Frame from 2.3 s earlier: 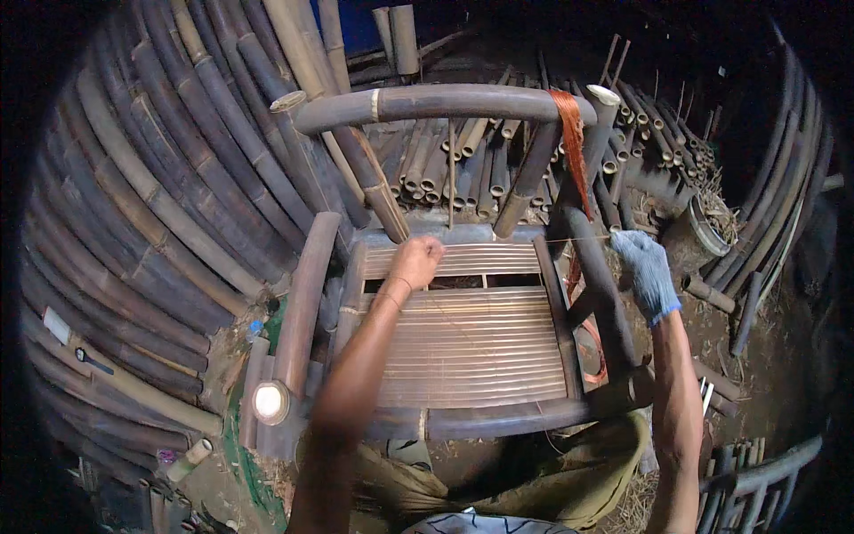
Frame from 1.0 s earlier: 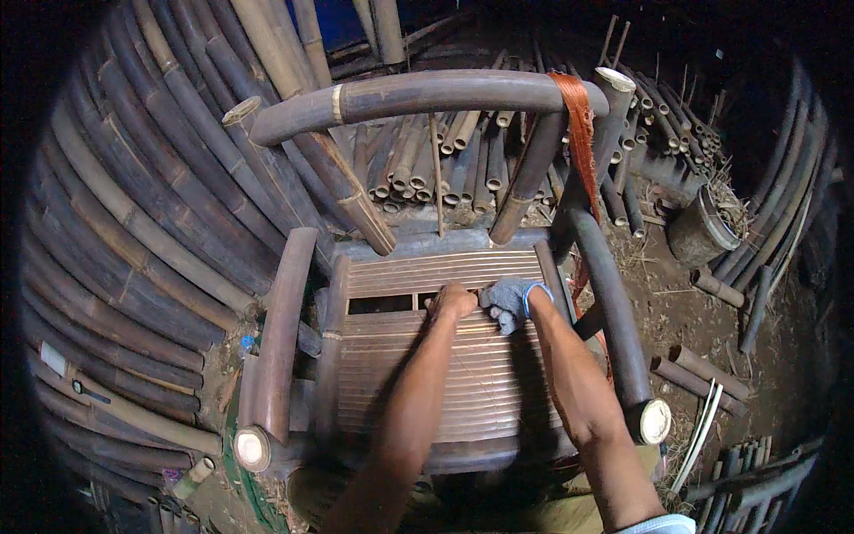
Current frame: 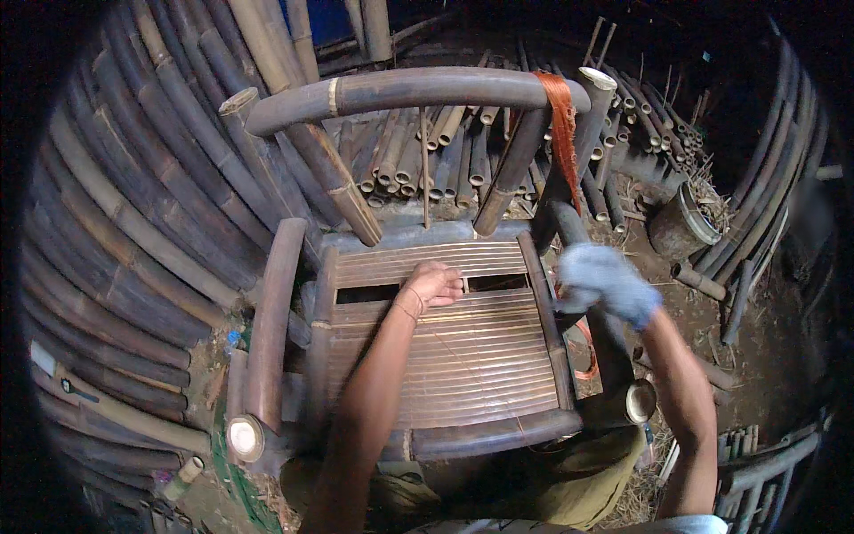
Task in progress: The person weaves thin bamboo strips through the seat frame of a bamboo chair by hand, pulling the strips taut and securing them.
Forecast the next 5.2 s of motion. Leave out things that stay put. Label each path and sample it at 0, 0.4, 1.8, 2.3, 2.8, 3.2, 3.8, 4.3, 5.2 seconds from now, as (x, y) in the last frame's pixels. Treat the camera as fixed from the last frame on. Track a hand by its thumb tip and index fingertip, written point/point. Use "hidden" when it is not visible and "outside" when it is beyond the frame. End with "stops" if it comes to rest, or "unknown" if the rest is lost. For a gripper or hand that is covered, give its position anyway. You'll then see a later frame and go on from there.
thin bamboo binding strip: (514, 287) (586, 310) (493, 292) (480, 329) (500, 328) (508, 307) (499, 294) (564, 265) (457, 296)
left hand: (458, 269)/(458, 273) (466, 289)/(459, 299) (465, 293)/(461, 301) (459, 297)/(458, 303) (460, 298)/(452, 285) (465, 298)/(449, 282) (454, 289)/(445, 293) (509, 303)/(514, 280) (455, 290)/(454, 292)
right hand: (573, 274)/(572, 278) (740, 343)/(745, 321) (522, 278)/(515, 282) (497, 334)/(511, 337) (526, 328)/(543, 334) (544, 295)/(550, 298) (552, 290)/(556, 293) (625, 263)/(622, 251) (462, 284)/(471, 288)

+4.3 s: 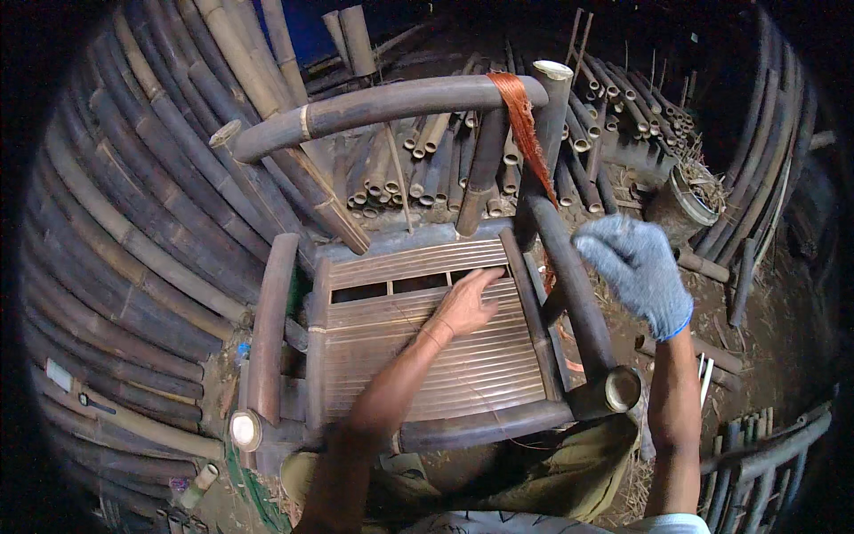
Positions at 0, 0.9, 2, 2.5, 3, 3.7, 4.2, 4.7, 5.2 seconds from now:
thin bamboo binding strip: (536, 256) (448, 296) (439, 290) (516, 307) (477, 301) (467, 280) (455, 334) (520, 316) (501, 394)
left hand: (492, 298)/(496, 276) (446, 290)/(447, 292) (443, 281)/(446, 288) (442, 286)/(441, 292) (439, 292)/(437, 296) (452, 290)/(448, 292) (455, 292)/(447, 299) (440, 300)/(437, 284) (487, 409)/(490, 402)
right hand: (585, 248)/(585, 236) (452, 284)/(460, 287) (445, 290)/(448, 279) (648, 321)/(648, 318) (563, 329)/(578, 276) (489, 232)/(482, 239) (460, 341)/(483, 346) (590, 281)/(588, 283) (637, 393)/(672, 354)

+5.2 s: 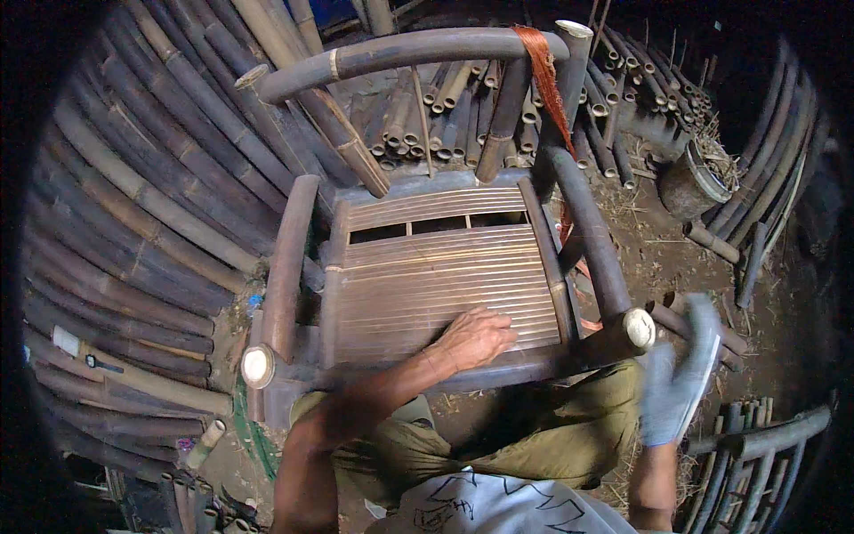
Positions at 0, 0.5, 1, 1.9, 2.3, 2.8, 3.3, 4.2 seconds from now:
thin bamboo binding strip: (520, 334) (427, 198) (421, 234) (443, 206) (415, 232) (416, 242) (516, 267) (434, 188)
left hand: (505, 348)/(509, 341) (366, 212)/(365, 212) (408, 236)/(405, 245) (402, 228)/(406, 232) (395, 234)/(399, 241) (410, 229)/(411, 234) (406, 230)/(409, 224) (384, 216)/(386, 207)
right hand: (656, 330)/(689, 292) (505, 191)/(502, 197) (431, 226)/(436, 227) (479, 176)/(488, 176) (440, 223)/(435, 192) (433, 240)/(434, 249) (684, 354)/(687, 359) (492, 163)/(489, 169)

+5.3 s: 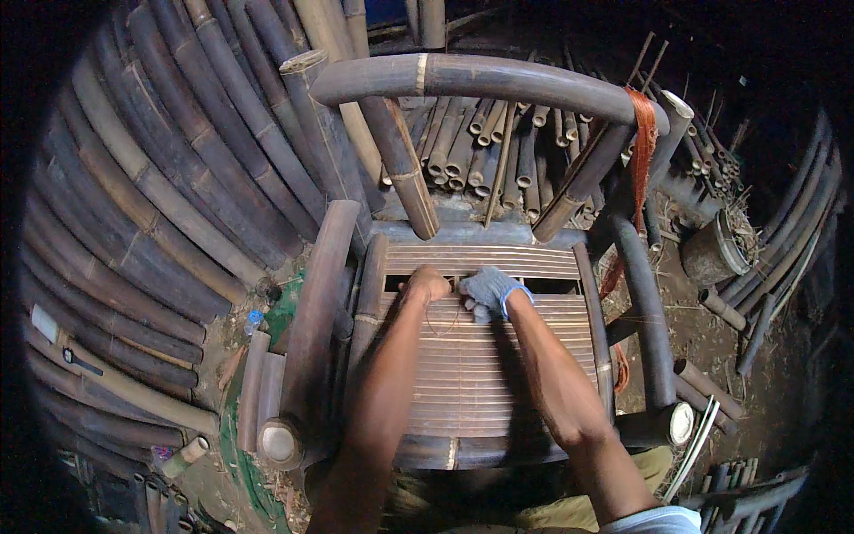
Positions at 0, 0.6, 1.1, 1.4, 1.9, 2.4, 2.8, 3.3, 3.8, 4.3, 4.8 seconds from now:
thin bamboo binding strip: (448, 304) (469, 300) (645, 368) (524, 390) (497, 271) (470, 310) (455, 305) (503, 321) (495, 323) (549, 297) (492, 266)
left hand: (440, 290)/(435, 283) (472, 286)/(475, 291) (586, 359)/(577, 356) (634, 477)/(623, 472) (459, 286)/(456, 291) (464, 290)/(463, 292) (461, 291)/(460, 293) (460, 295)/(452, 271) (453, 286)/(447, 284) (450, 291)/(454, 272) (429, 267)/(427, 268)
right hand: (465, 292)/(470, 291) (486, 308)/(485, 309) (777, 377)/(768, 371) (491, 321)/(486, 347) (547, 237)/(542, 258) (471, 313)/(483, 341) (463, 313)/(474, 340) (551, 328)/(543, 339) (532, 279)/(534, 287) (645, 304)/(634, 312) (552, 263)/(558, 266)

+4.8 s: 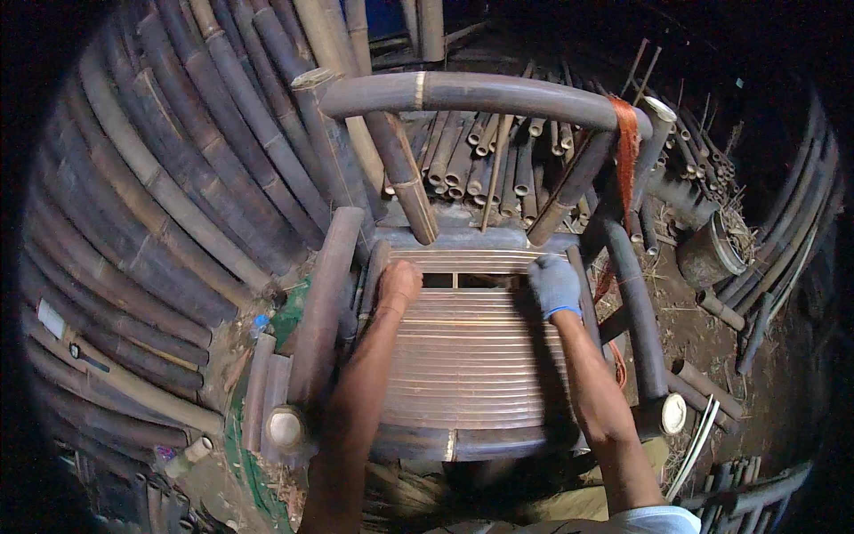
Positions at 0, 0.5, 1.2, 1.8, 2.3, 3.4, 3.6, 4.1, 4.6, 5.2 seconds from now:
thin bamboo binding strip: (474, 270) (454, 287) (470, 271) (445, 294) (534, 318) (526, 190) (478, 215) (479, 278) (454, 285) (463, 277)
left hand: (415, 274)/(413, 275) (444, 290)/(443, 289) (436, 274)/(434, 279) (446, 288)/(447, 294) (446, 276)/(442, 264) (503, 32)/(555, 74) (418, 165)/(436, 173) (434, 285)/(430, 285) (446, 289)/(443, 288) (437, 269)/(432, 274)
right hand: (531, 264)/(538, 267) (451, 277)/(458, 281) (497, 270)/(507, 258) (449, 297)/(451, 281) (673, 360)/(663, 375) (521, 237)/(514, 209) (516, 233)/(513, 229) (527, 276)/(533, 278) (449, 280)/(457, 289) (486, 269)/(500, 276)

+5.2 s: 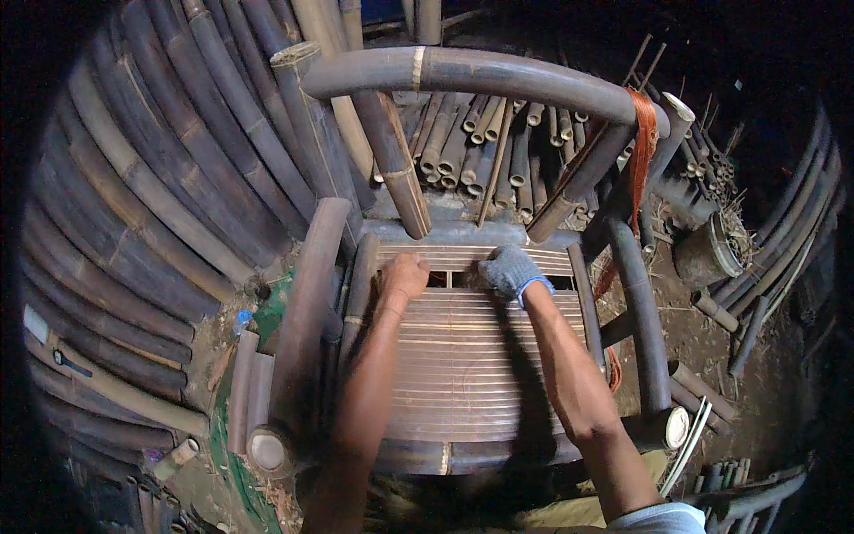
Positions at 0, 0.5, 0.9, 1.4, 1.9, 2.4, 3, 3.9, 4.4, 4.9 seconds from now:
thin bamboo binding strip: (454, 271) (423, 263) (442, 278) (441, 288) (462, 300) (492, 336) (488, 343) (509, 360) (504, 396) (516, 427)
left hand: (425, 263)/(420, 267) (390, 243)/(386, 247) (423, 265)/(429, 269) (435, 279)/(440, 283) (426, 271)/(426, 266) (442, 308)/(454, 271) (460, 340)/(470, 327) (496, 369)/(495, 368) (519, 426)/(517, 419) (545, 475)/(549, 466)
right hand: (479, 263)/(493, 271) (450, 277)/(456, 275) (451, 273)/(448, 278) (446, 297)/(432, 288) (487, 315)/(497, 325) (541, 357)/(537, 367) (510, 360)/(520, 359) (533, 336)/(532, 330) (509, 311)/(517, 318) (483, 309)/(495, 312)

